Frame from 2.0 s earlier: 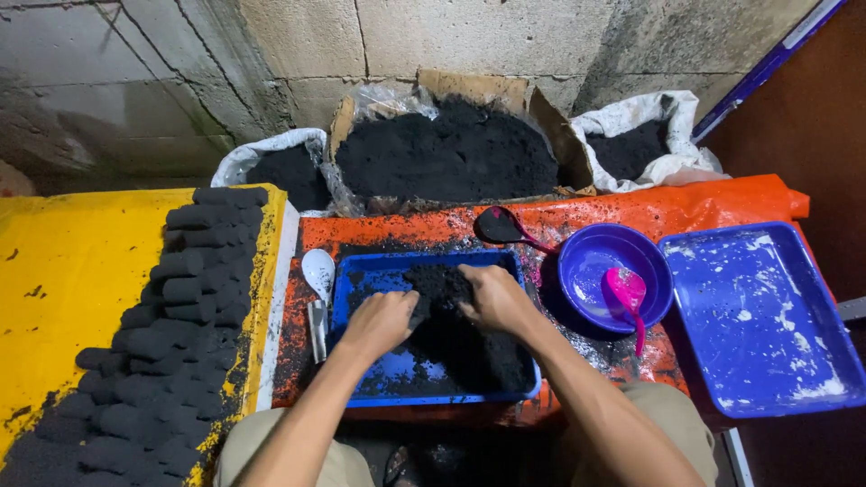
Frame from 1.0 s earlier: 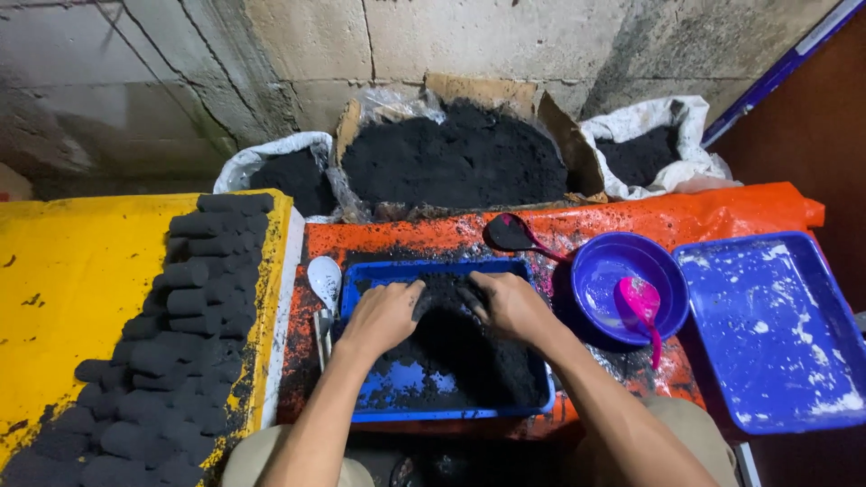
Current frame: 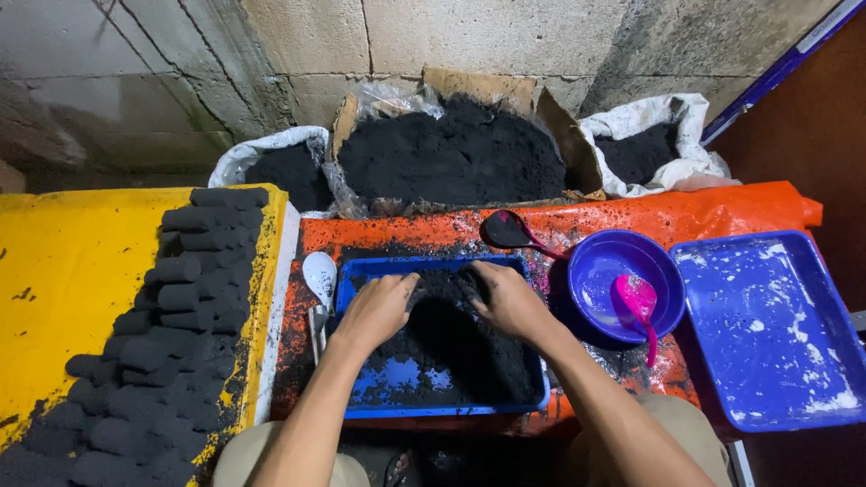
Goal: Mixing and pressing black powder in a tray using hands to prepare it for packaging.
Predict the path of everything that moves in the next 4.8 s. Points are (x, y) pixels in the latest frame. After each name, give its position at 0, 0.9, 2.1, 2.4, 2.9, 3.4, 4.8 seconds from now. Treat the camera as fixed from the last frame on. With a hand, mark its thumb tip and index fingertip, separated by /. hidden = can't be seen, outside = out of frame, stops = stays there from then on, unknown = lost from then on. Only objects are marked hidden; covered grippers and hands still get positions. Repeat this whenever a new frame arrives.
damp black powder mixture: (455, 329) (451, 327) (452, 331) (452, 332) (429, 327) (448, 337) (451, 331)
left hand: (400, 310)/(412, 279) (397, 307)/(414, 277) (399, 304)/(412, 281) (404, 306)/(415, 283) (390, 316)/(401, 289) (457, 354)/(414, 284) (414, 308)/(417, 276)
right hand: (473, 302)/(469, 266) (480, 318)/(469, 286) (479, 302)/(471, 277) (464, 312)/(466, 293) (432, 353)/(425, 320) (476, 331)/(475, 300) (469, 309)/(465, 279)

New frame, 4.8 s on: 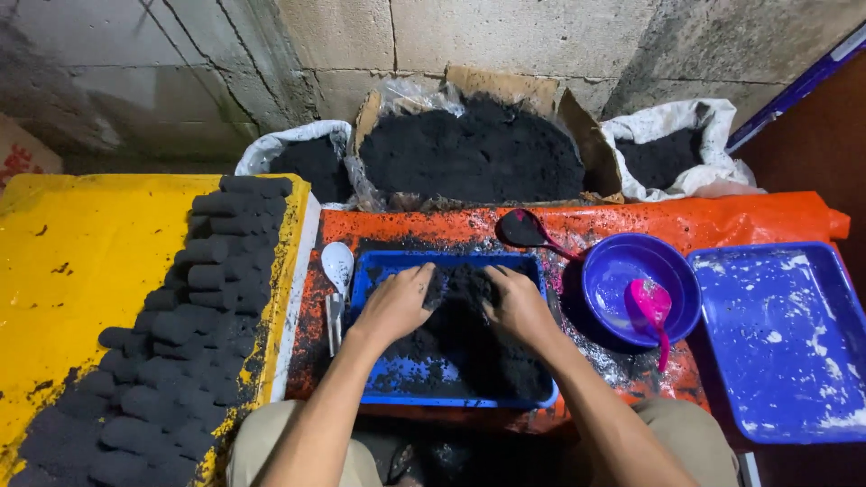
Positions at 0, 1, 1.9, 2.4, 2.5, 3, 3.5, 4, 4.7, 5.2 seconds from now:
damp black powder mixture: (463, 322) (460, 322) (474, 331) (467, 324) (465, 322) (465, 322) (462, 325) (446, 330) (449, 325) (451, 321)
left hand: (428, 297)/(433, 266) (419, 301)/(430, 269) (438, 337)/(445, 309) (414, 321)/(424, 289) (411, 312)/(426, 282) (419, 303)/(427, 274) (410, 315)/(420, 271) (419, 312)/(428, 296) (420, 368)/(420, 291) (430, 352)/(425, 287)
right hand: (482, 302)/(480, 273) (480, 295)/(476, 262) (498, 320)/(492, 277) (487, 302)/(487, 292) (485, 301)/(487, 294) (495, 308)/(488, 279) (493, 324)/(488, 282) (444, 363)/(444, 294) (479, 376)/(490, 304) (467, 372)/(477, 292)

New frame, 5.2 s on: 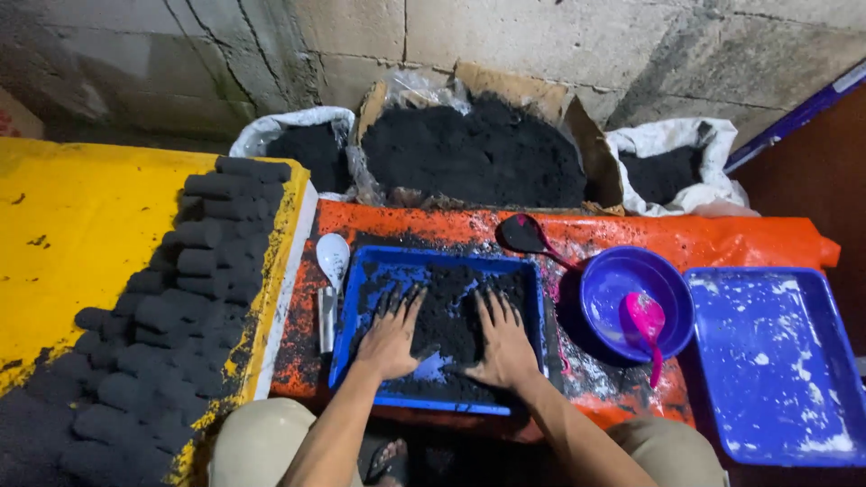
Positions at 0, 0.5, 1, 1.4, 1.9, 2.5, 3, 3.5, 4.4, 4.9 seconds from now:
left hand: (427, 356)/(424, 289) (433, 350)/(444, 302) (433, 343)/(433, 314) (421, 317)/(429, 283) (423, 321)/(434, 299) (422, 307)/(432, 278) (414, 300)/(426, 279) (412, 297)/(425, 275) (417, 303)/(420, 293) (411, 329)/(417, 291)
right hand: (463, 377)/(476, 295) (462, 360)/(454, 319) (466, 346)/(462, 327) (479, 330)/(477, 284) (489, 321)/(479, 285) (488, 309)/(486, 270) (489, 293)/(492, 290) (492, 292)/(487, 270) (444, 374)/(447, 303) (467, 349)/(459, 314)

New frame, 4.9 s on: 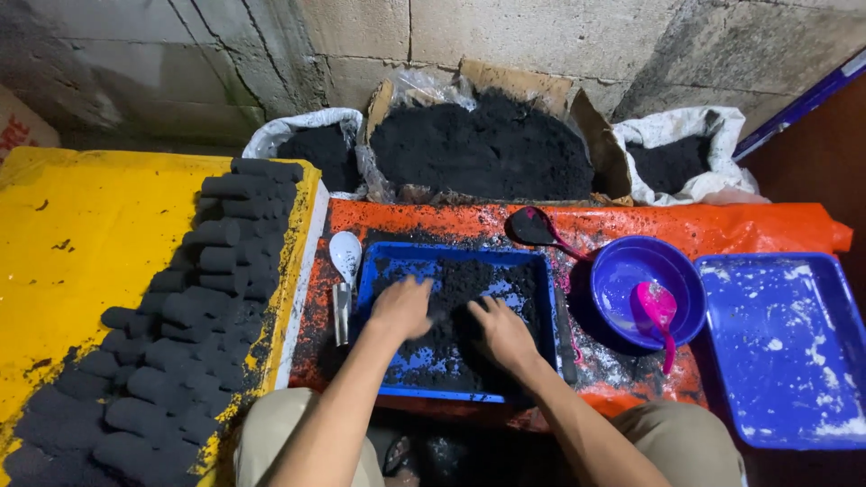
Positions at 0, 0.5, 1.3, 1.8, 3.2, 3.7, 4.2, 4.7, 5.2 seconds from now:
damp black powder mixture: (456, 321) (467, 325) (474, 328) (476, 318) (471, 319) (455, 323) (479, 323) stops
left hand: (425, 320)/(430, 283) (479, 373)/(459, 300) (449, 338)/(449, 331) (426, 313)/(447, 281) (435, 299)/(456, 265) (432, 289)/(446, 270) (440, 304)/(450, 285) (446, 300)/(453, 276) (436, 305)/(446, 281)
right hand: (479, 340)/(472, 306) (477, 358)/(481, 300) (490, 328)/(490, 305) (507, 304)/(502, 276) (477, 321)/(476, 286) (462, 335)/(453, 323) (510, 294)/(514, 264) (501, 289)/(498, 278) (506, 280)/(504, 285)

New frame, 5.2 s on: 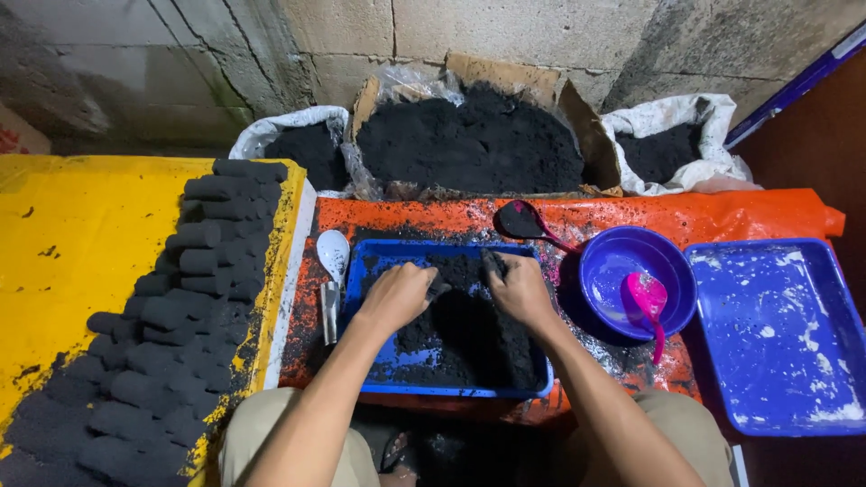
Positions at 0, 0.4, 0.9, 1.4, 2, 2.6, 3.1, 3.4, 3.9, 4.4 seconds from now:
damp black powder mixture: (464, 317) (463, 318) (461, 316) (458, 318) (447, 320) (447, 322) (446, 323) (446, 318) (453, 314) (460, 316)
left hand: (421, 301)/(431, 277) (425, 297)/(437, 269) (422, 284)/(437, 257) (424, 291)/(439, 266) (420, 282)/(434, 258) (423, 292)/(433, 272) (431, 288)/(436, 280) (425, 284)/(425, 282) (426, 277)/(409, 290) (427, 292)/(432, 287)
right hand: (490, 275)/(488, 280) (482, 271)/(487, 257) (482, 277)/(485, 269) (469, 286)/(464, 261) (467, 315)/(466, 293) (453, 336)/(447, 314) (470, 382)/(453, 318) (471, 341)/(463, 322) (478, 319)/(472, 281) (491, 280)/(495, 262)

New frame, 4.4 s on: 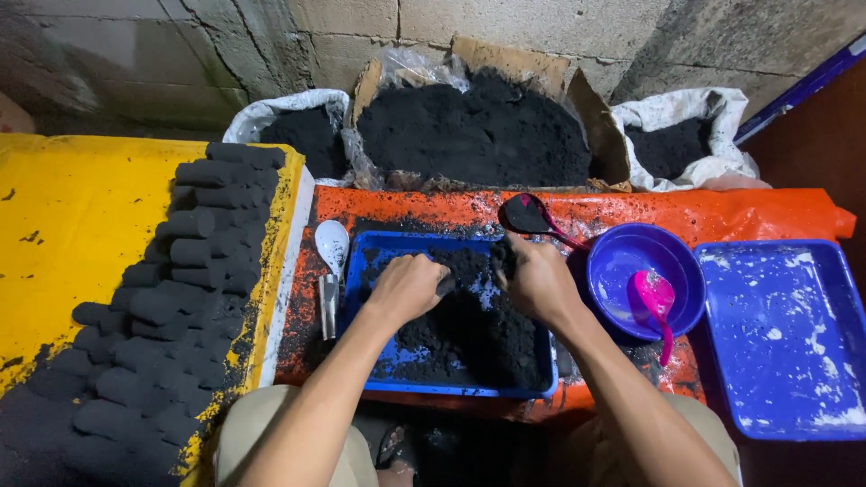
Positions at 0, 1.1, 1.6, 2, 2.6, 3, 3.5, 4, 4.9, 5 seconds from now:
damp black powder mixture: (465, 314) (485, 308) (465, 321) (462, 323) (473, 307) stops
left hand: (432, 288)/(437, 283) (463, 343)/(475, 321) (466, 383)/(457, 293) (448, 355)/(459, 303) (444, 310)/(445, 289) (433, 290)/(443, 269) (432, 280)/(443, 242) (431, 279)/(444, 256) (423, 283)/(437, 257) (425, 283)/(438, 259)
right hand: (500, 278)/(504, 259) (497, 291)/(500, 256) (468, 353)/(475, 287) (471, 344)/(468, 310) (483, 294)/(493, 278) (489, 282)/(486, 271) (498, 263)/(495, 250) (499, 262)/(501, 257) (504, 275)/(500, 257) (498, 271)/(493, 258)

